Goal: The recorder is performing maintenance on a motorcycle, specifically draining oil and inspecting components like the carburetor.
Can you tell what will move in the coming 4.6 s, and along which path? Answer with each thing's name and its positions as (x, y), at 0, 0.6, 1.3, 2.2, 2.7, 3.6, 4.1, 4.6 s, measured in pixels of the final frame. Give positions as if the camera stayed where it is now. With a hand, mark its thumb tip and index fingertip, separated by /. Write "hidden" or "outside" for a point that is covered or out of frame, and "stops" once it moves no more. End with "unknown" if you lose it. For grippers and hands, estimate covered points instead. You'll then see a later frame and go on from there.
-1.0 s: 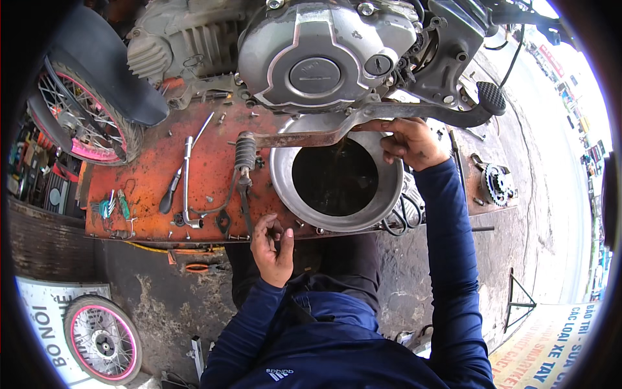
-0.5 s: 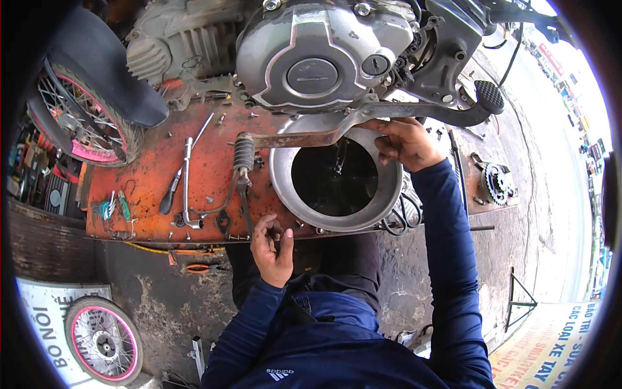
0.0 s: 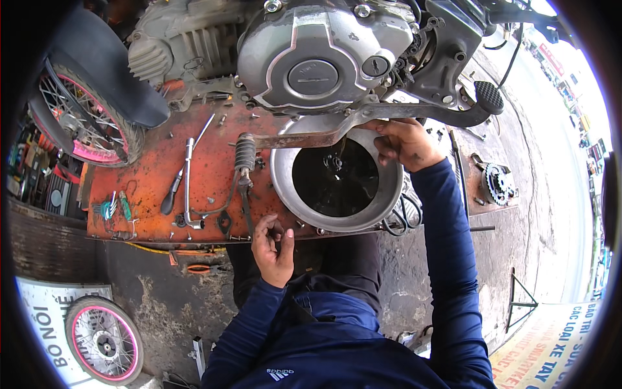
left hand: (291, 231)/(275, 215) (291, 231)/(276, 215) (291, 231)/(275, 215) (292, 227)/(274, 209) (297, 224)/(291, 214) (299, 225)/(289, 210) (298, 223)/(286, 207) (297, 224)/(284, 206)
right hand: (385, 130)/(364, 114) (383, 123)/(367, 120) (389, 124)/(372, 116) (390, 145)/(374, 114) (404, 185)/(396, 142) (400, 182)/(383, 152) (360, 180)/(377, 154) (367, 174)/(363, 156)

